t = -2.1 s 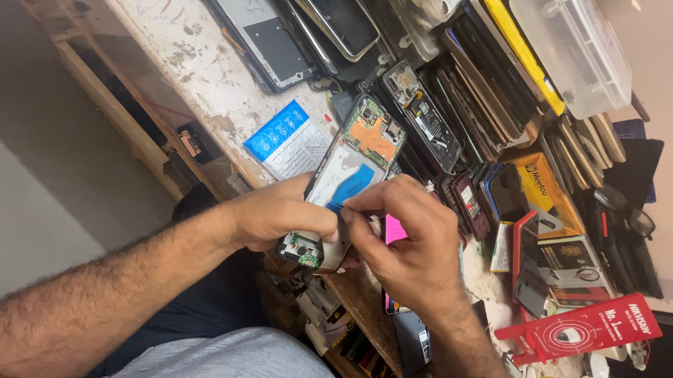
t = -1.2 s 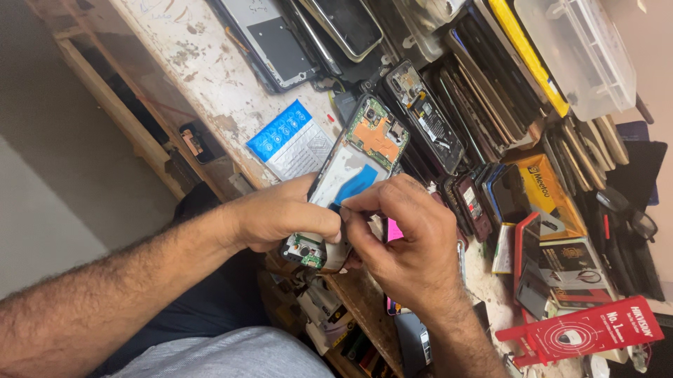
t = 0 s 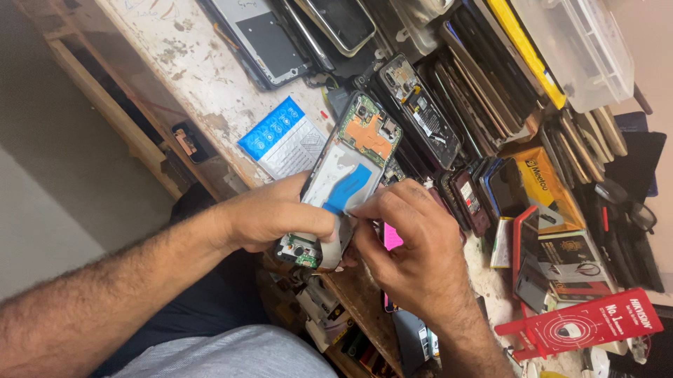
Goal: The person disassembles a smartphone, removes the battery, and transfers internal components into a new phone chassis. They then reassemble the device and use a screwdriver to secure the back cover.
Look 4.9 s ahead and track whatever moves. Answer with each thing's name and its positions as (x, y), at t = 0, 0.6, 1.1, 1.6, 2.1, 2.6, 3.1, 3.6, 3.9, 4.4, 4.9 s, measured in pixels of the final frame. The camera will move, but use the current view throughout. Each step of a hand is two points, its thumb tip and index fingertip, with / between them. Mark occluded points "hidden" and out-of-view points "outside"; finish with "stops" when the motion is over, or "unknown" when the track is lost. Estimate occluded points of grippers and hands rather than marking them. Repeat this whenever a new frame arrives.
opened smartphone chassis: (339, 181) (327, 156) (359, 221) (398, 260) (409, 295) (398, 292) (412, 303) (428, 312) (433, 314) (416, 320) (420, 339)
curved blue film strip: (347, 189) (335, 163) (370, 226) (401, 281) (420, 311) (409, 309) (544, 372) outside stops
left hand: (329, 232)/(366, 211) (313, 212)/(372, 160) (343, 269)/(384, 247) (377, 312)/(416, 296) (385, 346)/(421, 318) (375, 341)/(410, 313) (390, 357)/(436, 315) (436, 319)/(454, 313) (412, 291)/(470, 297) (421, 349)/(443, 291) (378, 283)/(462, 252)
right hand: (365, 226)/(365, 215) (354, 251)/(364, 236) (373, 252)/(405, 214) (413, 288)/(427, 280) (419, 331)/(453, 305) (408, 318)/(439, 300) (535, 371)/outside outside outside (410, 359)/(453, 350) (404, 369)/(443, 366)

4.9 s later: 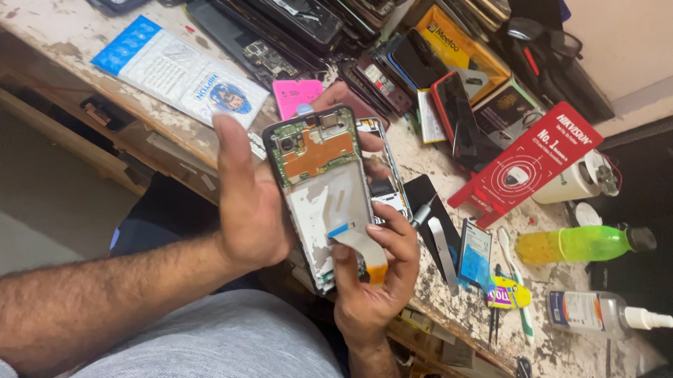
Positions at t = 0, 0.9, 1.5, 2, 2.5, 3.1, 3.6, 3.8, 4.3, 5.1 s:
opened smartphone chassis: (326, 200) (321, 220) (318, 221) (312, 223) (311, 225) (311, 229) (310, 231) (307, 230) (312, 244) (307, 247)
left hand: (218, 122)/(345, 107) (258, 177)/(349, 155) (252, 178)/(348, 154) (253, 186)/(340, 158) (252, 190)/(332, 151) (259, 193)/(340, 167) (264, 205)/(339, 177) (260, 198)/(338, 173) (283, 155)/(364, 180) (300, 152)/(366, 182)
right hand: (336, 243)/(371, 228) (328, 228)/(349, 211) (331, 232)/(340, 204) (322, 233)/(330, 207) (328, 236)/(337, 214) (323, 237)/(331, 212) (317, 256)/(320, 220) (310, 259)/(316, 219) (336, 219)/(387, 169) (332, 215)/(375, 158)

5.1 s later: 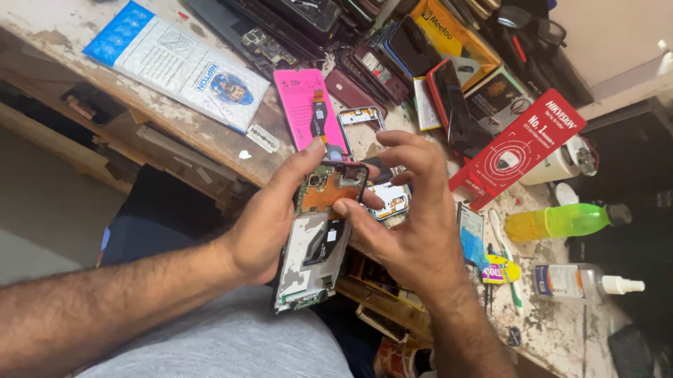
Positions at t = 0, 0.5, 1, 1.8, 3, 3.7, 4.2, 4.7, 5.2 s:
opened smartphone chassis: (318, 236) (300, 175) (365, 247) (366, 254) (366, 244) (343, 250) (340, 177) (299, 143) (301, 154)
left hand: (309, 143)/(371, 170) (210, 81)/(323, 72) (318, 202)/(348, 204) (371, 233)/(374, 222) (362, 229)/(372, 204) (349, 233)/(360, 214) (340, 250)/(336, 139) (287, 94)/(339, 103) (297, 121)/(338, 137)
right hand: (341, 205)/(385, 148) (376, 235)/(379, 189) (409, 237)/(425, 213) (387, 229)/(405, 206) (381, 218)/(401, 200) (372, 219)/(383, 196) (397, 208)/(394, 193) (334, 248)/(359, 217) (328, 250)/(340, 230)

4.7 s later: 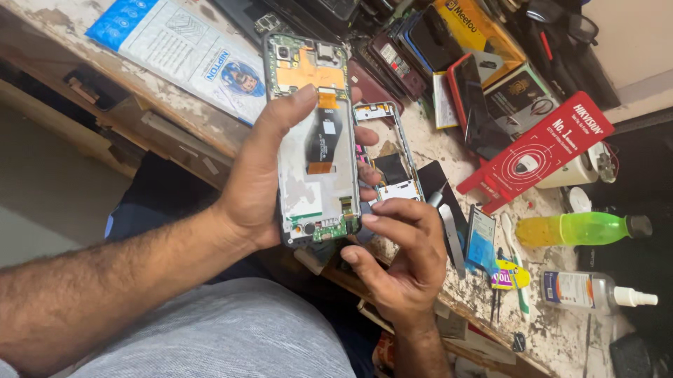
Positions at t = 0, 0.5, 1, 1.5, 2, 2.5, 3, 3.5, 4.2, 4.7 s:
opened smartphone chassis: (313, 142) (315, 153) (313, 154) (324, 185) (320, 208) (322, 196) (323, 201) (325, 197) (320, 200) (311, 204)
left hand: (305, 90)/(357, 99) (312, 118)/(353, 135) (312, 119)/(351, 139) (270, 124)/(367, 165) (295, 144)/(377, 183) (294, 126)/(375, 156) (291, 133)/(361, 159) (315, 180)/(340, 174) (322, 201)/(329, 177) (319, 204)/(326, 175)
right hand: (344, 250)/(371, 220) (337, 251)/(351, 232) (337, 266)/(355, 236) (376, 233)/(391, 204) (352, 214)/(354, 181) (340, 280)/(342, 231) (319, 289)/(325, 222) (315, 281)/(325, 215) (339, 262)/(340, 208) (333, 259)/(337, 204)

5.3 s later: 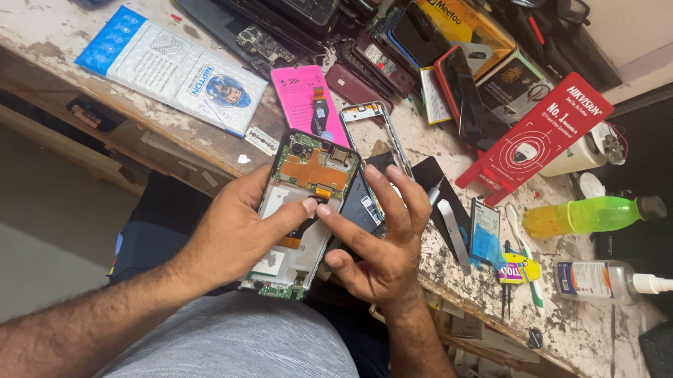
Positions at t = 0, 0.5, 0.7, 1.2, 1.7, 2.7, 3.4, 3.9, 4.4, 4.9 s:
opened smartphone chassis: (301, 215) (296, 219) (296, 220) (292, 220) (295, 226) (293, 235) (245, 148) (241, 152) (254, 170) (265, 185)
left hand: (305, 205)/(314, 184) (304, 220)/(318, 189) (304, 219)/(317, 187) (297, 217)/(314, 185) (300, 223)/(314, 193) (300, 239)/(317, 201) (232, 152)/(243, 114) (226, 158)/(231, 114) unknown
right hand: (322, 260)/(322, 212) (319, 247)/(320, 204) (317, 249)/(317, 203) (317, 260)/(314, 205) (315, 266)/(316, 210) (324, 209)/(357, 151) (398, 213)/(419, 185) (382, 196)/(410, 156) (534, 264)/(539, 254) (455, 226)/(499, 217)

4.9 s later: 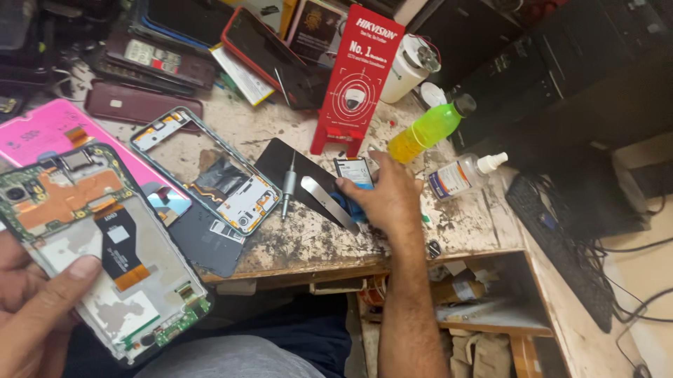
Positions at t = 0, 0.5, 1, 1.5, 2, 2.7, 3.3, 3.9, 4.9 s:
opened smartphone chassis: (103, 257) (97, 266) (126, 261) (260, 228) (241, 212) (229, 216) (208, 266) (193, 239) (198, 249)
Tecno phone battery: (355, 184) (358, 190) (391, 139) (307, 219) (290, 190) (272, 196) (370, 205) (228, 267) (204, 271)
blue battery film tab: (356, 202) (360, 205) (376, 153) (313, 243) (303, 214) (370, 164) (362, 168) (353, 171) (353, 171)
left hand: (87, 268)/(82, 222) (89, 280)/(80, 231) (114, 272)/(97, 211) (283, 211)/(289, 212) (267, 191)/(277, 202) (246, 201)/(260, 199) (198, 266)/(133, 178) (169, 268)/(127, 176) (183, 275)/(141, 181)
right hand: (338, 186)/(373, 157) (356, 172)/(364, 160) (415, 130)/(429, 127) (316, 187)/(322, 175) (307, 221)/(339, 191) (383, 160)/(386, 148) (396, 205)/(404, 168) (264, 262)/(271, 217) (240, 267)/(243, 221)

